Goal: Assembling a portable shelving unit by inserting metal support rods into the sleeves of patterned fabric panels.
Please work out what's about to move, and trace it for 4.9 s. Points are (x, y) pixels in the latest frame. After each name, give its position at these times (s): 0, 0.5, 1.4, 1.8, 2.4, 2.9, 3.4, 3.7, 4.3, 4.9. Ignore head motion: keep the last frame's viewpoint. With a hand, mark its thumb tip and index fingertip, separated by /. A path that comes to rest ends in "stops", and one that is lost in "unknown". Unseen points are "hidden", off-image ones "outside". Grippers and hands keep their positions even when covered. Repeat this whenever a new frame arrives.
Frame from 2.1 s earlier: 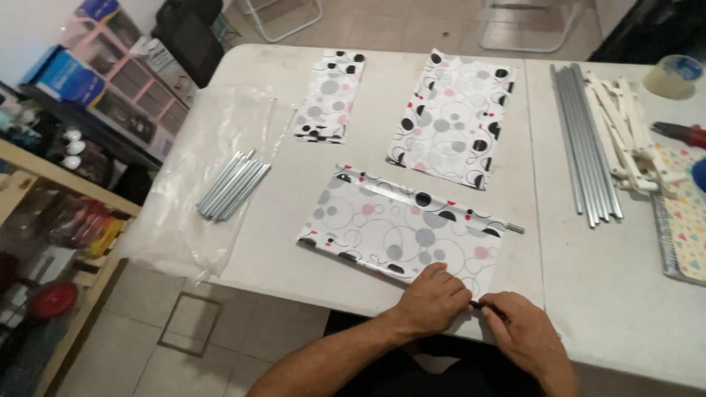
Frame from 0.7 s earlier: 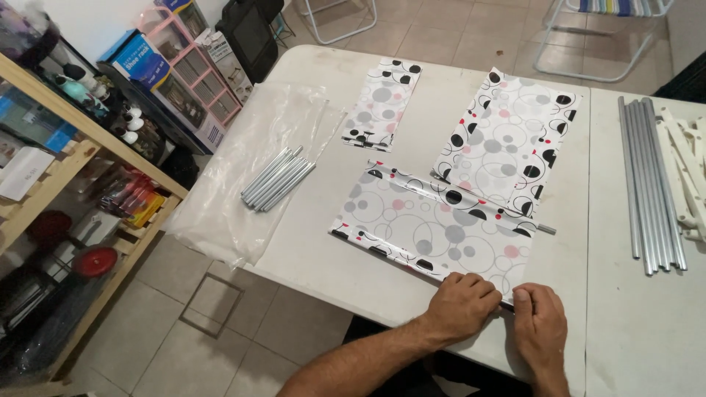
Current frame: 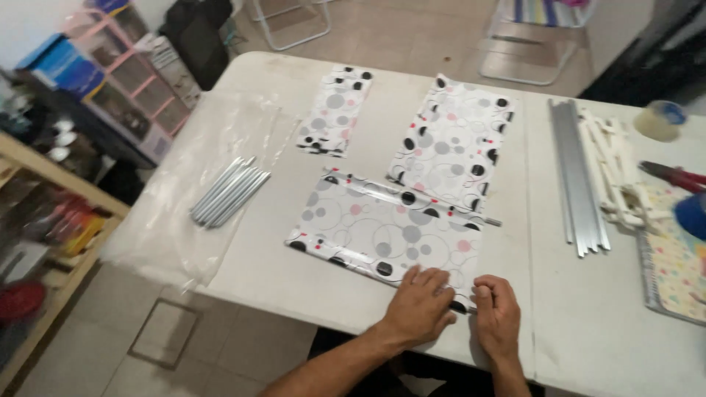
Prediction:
patterned fabric panel: (388, 236) (383, 243) (386, 245) (385, 267) (386, 265) (395, 263) (396, 264) (392, 264) stops
stack of patterned fabric panels: (455, 146) (455, 146) (455, 146) (455, 146) (455, 146) (455, 146) (455, 146) (455, 146) (496, 149) (502, 151)
long metal rod: (383, 278) (378, 287) (384, 288) (387, 312) (390, 310) (390, 310) (390, 310) (390, 310) (390, 310) hidden
long metal rod: (559, 171) (559, 171) (542, 193) (546, 180) (546, 182) (548, 184) (546, 185) (549, 186) (560, 187) (560, 190)
left hand: (454, 317)/(450, 294) (438, 310)/(438, 309) (423, 271)/(428, 241) (431, 299)/(429, 266) (412, 229)/(423, 222) (430, 204)/(428, 191) (393, 221)/(395, 213) (399, 174)/(385, 157) (441, 173)/(442, 167) (337, 207)/(344, 206)
right hand: (483, 285)/(475, 283) (545, 258)/(558, 248) (542, 260)/(548, 265) (548, 244)/(555, 249) (547, 247)/(555, 250) (549, 249)/(555, 252) (548, 251)/(554, 254) (553, 254)/(557, 255) (559, 255)/(559, 260) (566, 251)/(562, 260)

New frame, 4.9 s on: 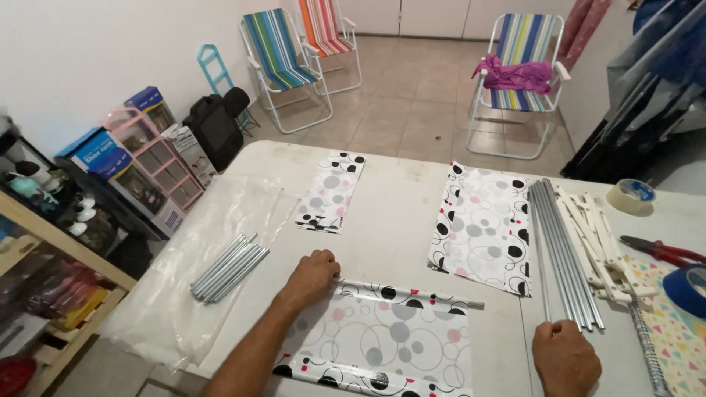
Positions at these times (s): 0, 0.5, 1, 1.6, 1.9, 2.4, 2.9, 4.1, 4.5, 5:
patterned fabric panel: (381, 342) (388, 213) (382, 201) (379, 202) stops
patterned fabric panel: hidden hidden hidden hidden (483, 223) (475, 239) (367, 352) (349, 340) stops
long metal rod: (539, 262) (534, 260) (533, 254) (533, 258) (535, 257) (545, 266) (538, 268) (547, 386) outside outside
left hand: (329, 280)/(335, 278) (336, 243)/(337, 232) (340, 220)/(342, 222) (332, 216)/(333, 216) (410, 228)/(410, 223) (434, 237)/(435, 240) (313, 288)/(324, 285) (443, 356)/(447, 341) stops
right hand: (552, 325)/(552, 334) (548, 325)/(547, 335) (547, 323)/(545, 334) (533, 316)/(542, 329) (543, 321)/(542, 339) (548, 325)/(555, 324) (555, 333)/(545, 340) outside outside outside

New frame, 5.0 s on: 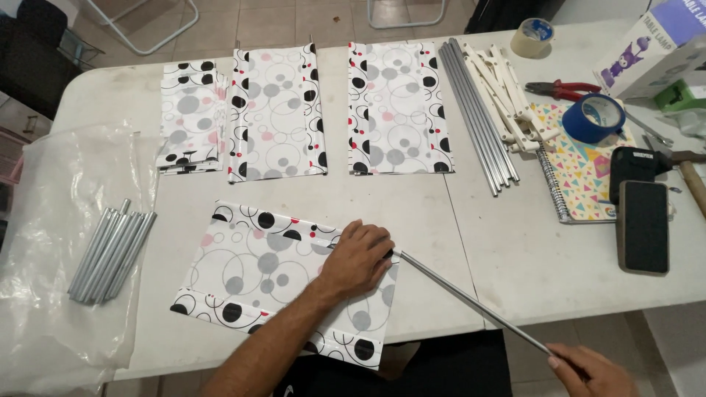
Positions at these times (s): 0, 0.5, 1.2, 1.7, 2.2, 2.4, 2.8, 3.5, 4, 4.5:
patterned fabric panel: (289, 280) (291, 283) (302, 290) (319, 282) (318, 278) (299, 275) (283, 250) (362, 203) (297, 253) (302, 249)
long metal rod: (483, 310) (478, 283) (429, 242) (361, 236) (331, 236) (317, 228) (306, 199) stops
long metal rod: hidden hidden hidden hidden hidden hidden (468, 120) (477, 125) (500, 207) (555, 157)
left hand: (389, 263)/(391, 248) (387, 253)/(391, 252) (382, 245)/(376, 246) (397, 249)/(395, 236) (397, 247)/(396, 236) (381, 231)/(381, 225) (369, 222)/(375, 205) unknown
right hand: (553, 361)/(544, 349) (536, 308)/(534, 300) (489, 244)/(493, 247) (435, 231)/(431, 236) (419, 230)/(413, 226) (420, 234)/(416, 218) (467, 208)/(476, 191) (483, 204)/(487, 214) (512, 253)/(515, 236) (527, 270)/(500, 261)

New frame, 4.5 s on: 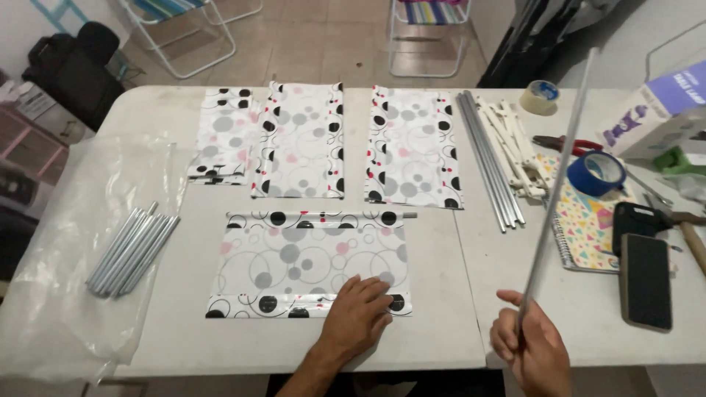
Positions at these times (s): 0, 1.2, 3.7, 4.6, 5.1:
patterned fabric panel: (311, 265) (330, 290) (368, 287) stops
long metal rod: (322, 215) (322, 215) (322, 215) (322, 215) (379, 247)
long metal rod: (555, 198) outside (351, 319) (335, 323) (325, 325)
left hand: (388, 319)/(391, 305) (406, 353)/(399, 349) (390, 343)/(394, 343) (393, 345)/(397, 343) outside
right hand: (527, 305)/(500, 295) outside (421, 352)/(444, 340) unknown

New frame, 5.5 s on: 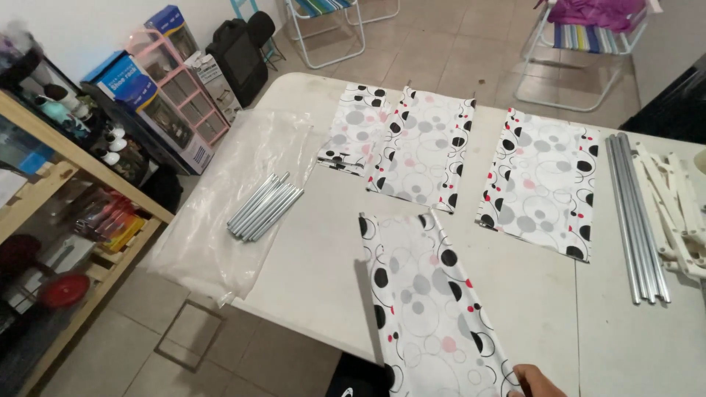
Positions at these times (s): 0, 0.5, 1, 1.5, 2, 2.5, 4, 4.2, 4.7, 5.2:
patterned fabric panel: (430, 309) (421, 152) stops
patterned fabric panel: hidden (545, 186) (545, 186) (552, 186) (545, 211) (454, 312) (405, 312) stops
long metal rod: (472, 296) (472, 159) (469, 165) hidden hidden hidden hidden hidden hidden hidden
long metal rod: (375, 309) (384, 144) (403, 147) hidden hidden hidden hidden hidden hidden hidden
long metal rod: hidden hidden hidden (650, 221) (638, 222) (624, 231) outside outside outside outside
right hand: (513, 389)/(511, 372) (467, 228)/(473, 218) (563, 321)/(565, 315) (617, 300)/(631, 288) (622, 287)/(635, 287) (620, 294)/(622, 307) outside outside outside outside

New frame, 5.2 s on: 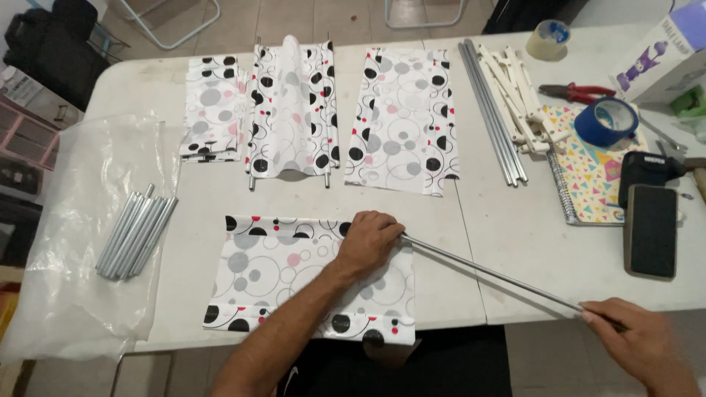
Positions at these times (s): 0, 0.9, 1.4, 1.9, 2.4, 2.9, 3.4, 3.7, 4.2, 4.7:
patterned fabric panel: (313, 277) (315, 287) (317, 286) (335, 290) (345, 292) (346, 286) (317, 248) (318, 245) (318, 246) (323, 264)
long metal rod: (499, 277) (539, 276) (541, 275) (451, 267) (398, 253) (345, 246) (330, 203) (333, 214) stops
long metal rod: hidden hidden hidden hidden hidden (481, 116) (481, 116) (482, 111) (480, 133) (557, 173)
left hand: (400, 240)/(403, 230) (413, 244)/(418, 243) (422, 247)/(422, 249) (441, 258)/(443, 246) (434, 245)/(430, 251) (426, 240)/(430, 240) (405, 204)/(408, 198) (400, 265)/(403, 253) (397, 300)/(395, 295) (407, 329)/(402, 317)
right hand: (586, 315)/(583, 308) (646, 296)/(643, 284) (637, 292)/(634, 282) (531, 275)/(527, 268) (509, 235)/(501, 246) (458, 222)/(449, 237) (494, 193)/(502, 179) (495, 181)/(506, 183) (493, 198)/(503, 210) (535, 256)/(512, 247)

